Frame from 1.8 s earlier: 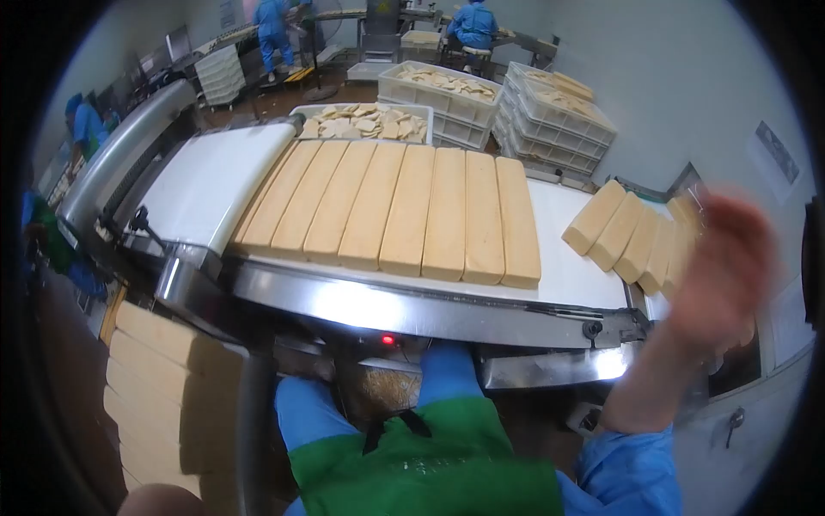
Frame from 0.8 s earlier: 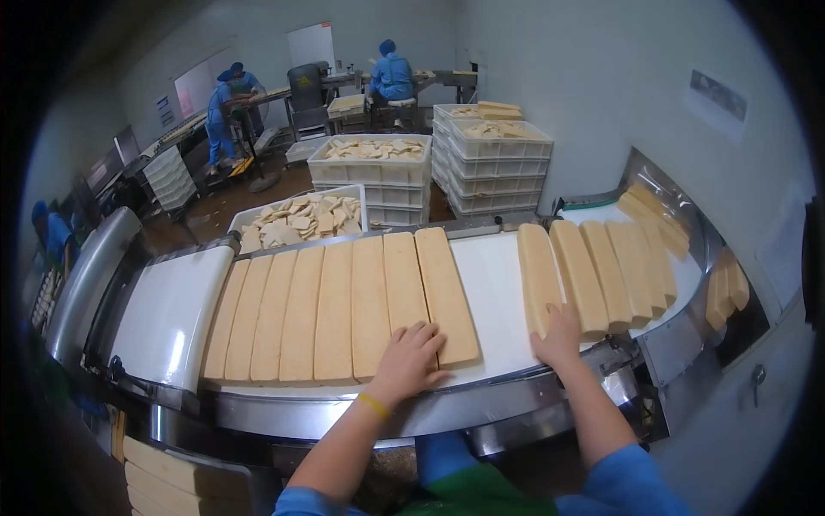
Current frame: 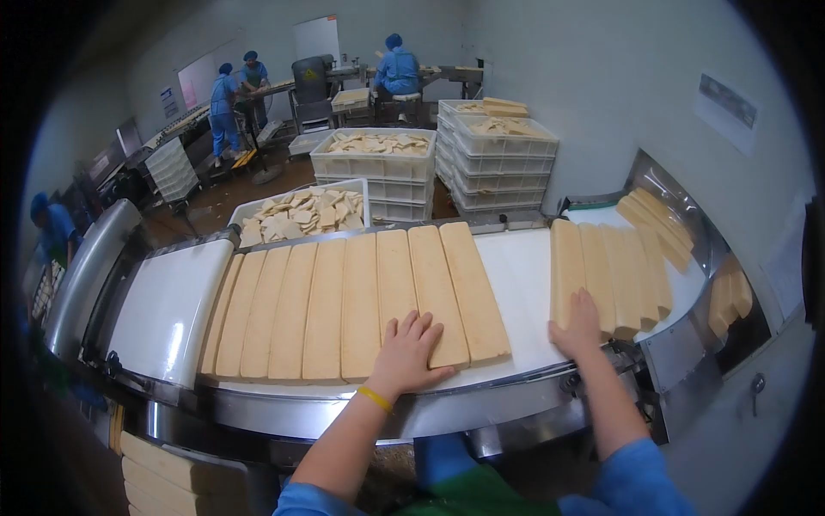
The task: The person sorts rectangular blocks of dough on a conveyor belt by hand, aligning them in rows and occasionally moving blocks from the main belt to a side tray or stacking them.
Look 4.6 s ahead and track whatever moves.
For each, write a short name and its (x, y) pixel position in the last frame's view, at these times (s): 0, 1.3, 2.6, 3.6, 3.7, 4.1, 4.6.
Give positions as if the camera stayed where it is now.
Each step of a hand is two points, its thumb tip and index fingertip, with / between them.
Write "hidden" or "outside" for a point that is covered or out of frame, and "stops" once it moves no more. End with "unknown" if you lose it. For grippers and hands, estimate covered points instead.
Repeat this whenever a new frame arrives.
long dough block: (567, 280) (480, 287) stops
long dough block: (597, 277) (528, 290) (498, 282) stops
long dough block: (624, 281) (624, 281) (413, 313) (400, 316) (402, 318) (403, 315) (391, 318)
long dough block: (659, 273) (659, 273) (659, 273) (601, 269) (603, 278) (526, 269) (449, 299)
long dough block: (652, 235) (652, 235) (652, 235) (652, 235) (652, 235) (652, 235) (594, 250)
left hand: (451, 370)/(438, 325) (459, 366)/(445, 323) (409, 332)/(390, 301) (400, 334)/(376, 298) (400, 335)/(379, 300) (391, 336)/(377, 305) (382, 334)/(372, 306)
right hand: (555, 323)/(577, 295) (562, 321)/(573, 304) (527, 335)/(533, 306) (600, 315)/(615, 293) (620, 315)/(633, 299) (548, 319)/(556, 284) (615, 285)/(630, 274)

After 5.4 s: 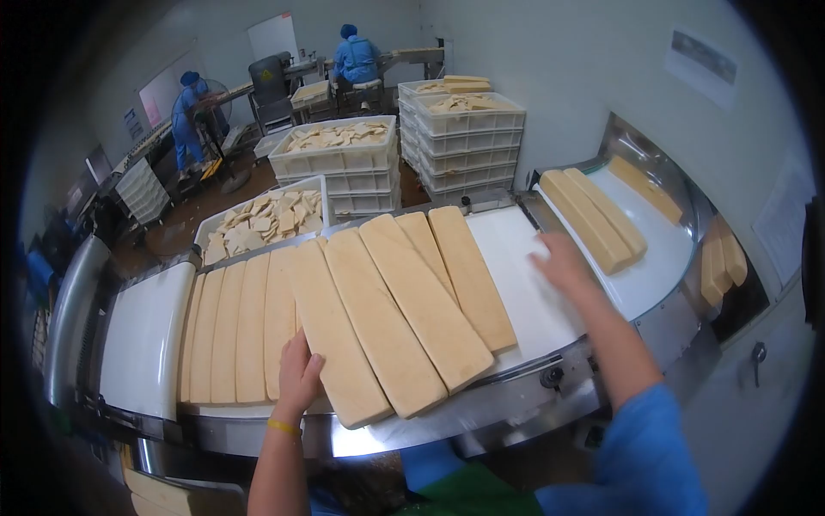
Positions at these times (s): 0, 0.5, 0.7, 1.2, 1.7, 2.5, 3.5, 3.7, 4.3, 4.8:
long dough block: (333, 333) (327, 336) (325, 337) (314, 338) (305, 339) (290, 343) outside hidden hidden hidden
long dough block: (425, 301) (425, 301) (425, 301) (425, 301) (425, 301) (425, 301) (238, 499) outside hidden hidden
long dough block: (584, 221) (567, 237) (558, 259) (472, 264) stops
long dough block: (608, 212) (608, 212) (608, 212) (608, 212) (558, 236) (254, 220) stops
left hand: (322, 355)/(314, 324) (315, 354)/(307, 325) (309, 355)/(300, 326) (301, 355)/(297, 328) (291, 356)/(288, 333) (277, 359)/(268, 332) unknown
right hand: (532, 254)/(539, 240) (600, 262)/(596, 269) (549, 299)/(569, 264) (536, 279)/(537, 260) (566, 268)/(581, 262) (412, 269)/(411, 261) outside/(212, 514) unknown

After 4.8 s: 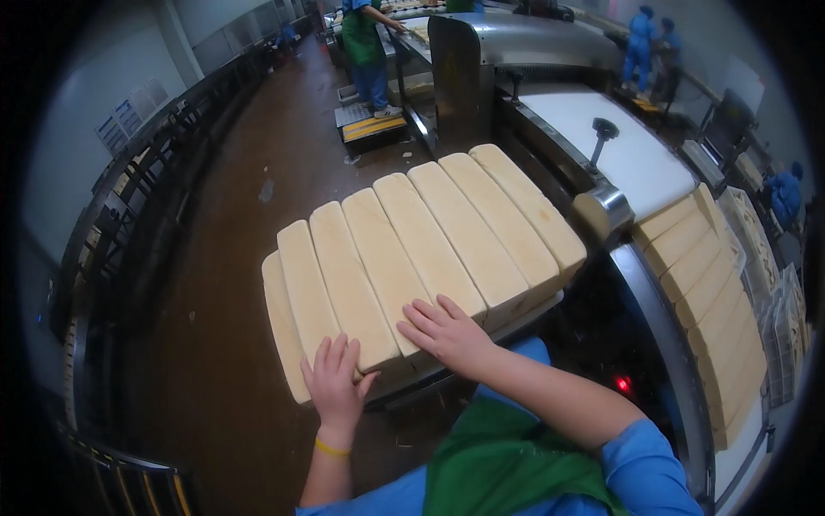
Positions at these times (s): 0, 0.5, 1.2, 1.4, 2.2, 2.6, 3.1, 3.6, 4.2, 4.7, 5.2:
long dough block: hidden hidden hidden hidden hidden hidden hidden (744, 473) (749, 383) (747, 380) (754, 370)
left hand: (373, 378)/(353, 343) (370, 378)/(355, 342) (352, 386)/(338, 345) (350, 386)/(339, 345) (351, 385)/(337, 342) (373, 342)/(369, 312) (583, 353)/(582, 335) (602, 368)/(615, 352) (611, 378)/(617, 364) (598, 399)/(603, 387) (676, 380)/(695, 355)
right hand: (428, 344)/(405, 323) (425, 340)/(404, 318) (439, 352)/(418, 326) (466, 377)/(447, 353) (492, 428)/(480, 416) (571, 385)/(571, 374) (745, 454)/(752, 454) unknown

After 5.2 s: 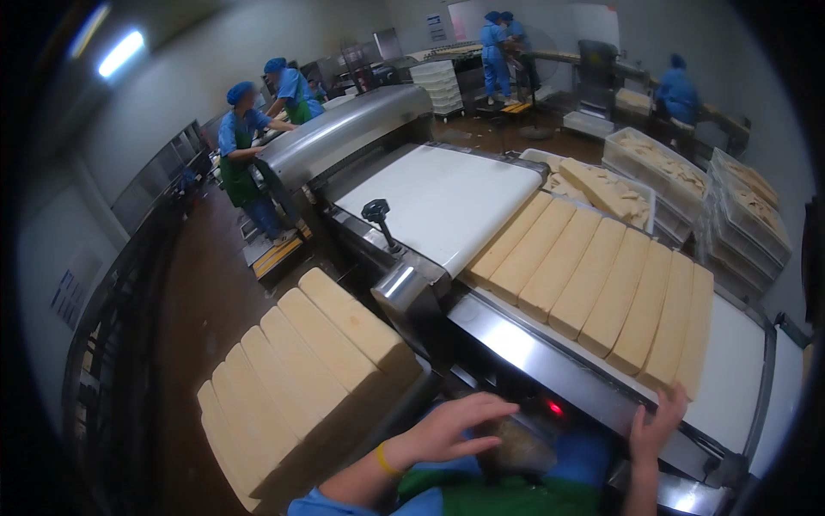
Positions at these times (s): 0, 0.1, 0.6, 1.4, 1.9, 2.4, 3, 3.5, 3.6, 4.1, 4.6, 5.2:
long dough block: (696, 329) (673, 328) stops
left hand: (498, 445)/(517, 411) (505, 459)/(532, 424) outside outside (309, 499)/outside outside outside outside outside outside outside outside

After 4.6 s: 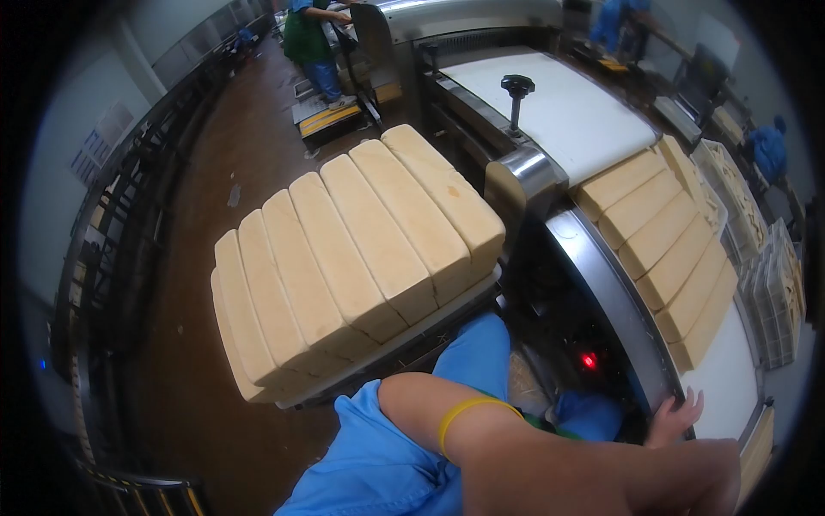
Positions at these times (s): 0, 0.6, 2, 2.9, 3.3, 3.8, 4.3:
right hand: (677, 400)/(693, 389) (677, 400)/(692, 389) (564, 396)/(565, 386) (608, 380)/(602, 379) (613, 379)/(606, 377) (611, 378)/(604, 377) (711, 375)/(717, 368)

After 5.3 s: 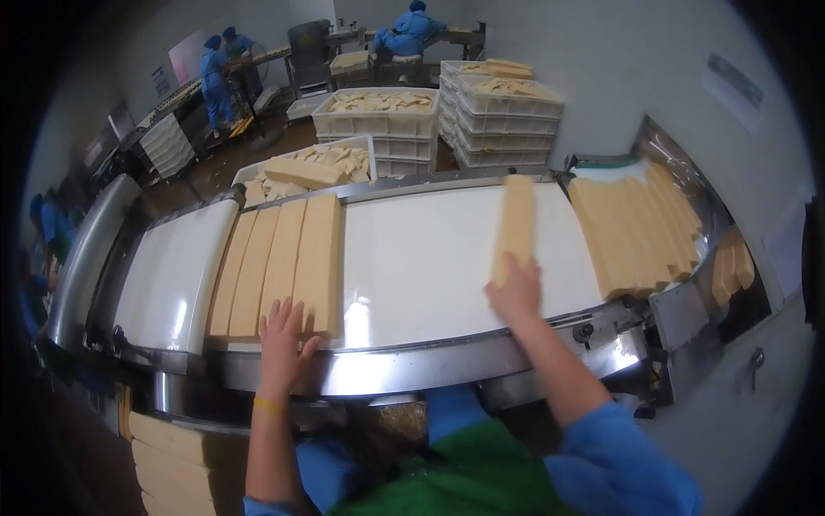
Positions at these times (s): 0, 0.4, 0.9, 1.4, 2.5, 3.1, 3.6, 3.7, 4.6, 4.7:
long dough block: (516, 233) (334, 252) (324, 256) (324, 256) (324, 256) (324, 256) (303, 252) (303, 253) (265, 290) (261, 291)
long dough block: (594, 237) (594, 237) (571, 234) (406, 250) (342, 264) stops
long dough block: (619, 237) (619, 237) (619, 237) (619, 237) (523, 237) (404, 262) stops
long dough block: (641, 233) (641, 233) (641, 233) (641, 233) (641, 233) (528, 233) (459, 249) stops
long dough block: hidden hidden hidden (622, 226) (622, 226) (622, 226) (539, 232) (518, 246) (518, 246) (441, 250)
left hand: (309, 339)/(300, 308) (308, 337)/(300, 306) (323, 335)/(313, 302) (316, 336)/(308, 303) (338, 319)/(326, 295) (321, 310)/(321, 295) (312, 306)/(292, 288) (312, 304)/(286, 285) (269, 327)/(273, 316) (275, 322)/(283, 312)
right hand: (493, 284)/(511, 254) (322, 316)/(335, 281) (579, 273)/(594, 248) (382, 310)/(397, 280) (506, 281)/(525, 255) (543, 274)/(545, 259) (559, 260)/(555, 256) (546, 260)/(552, 258) (474, 249)/(491, 238) (447, 270)/(471, 237)

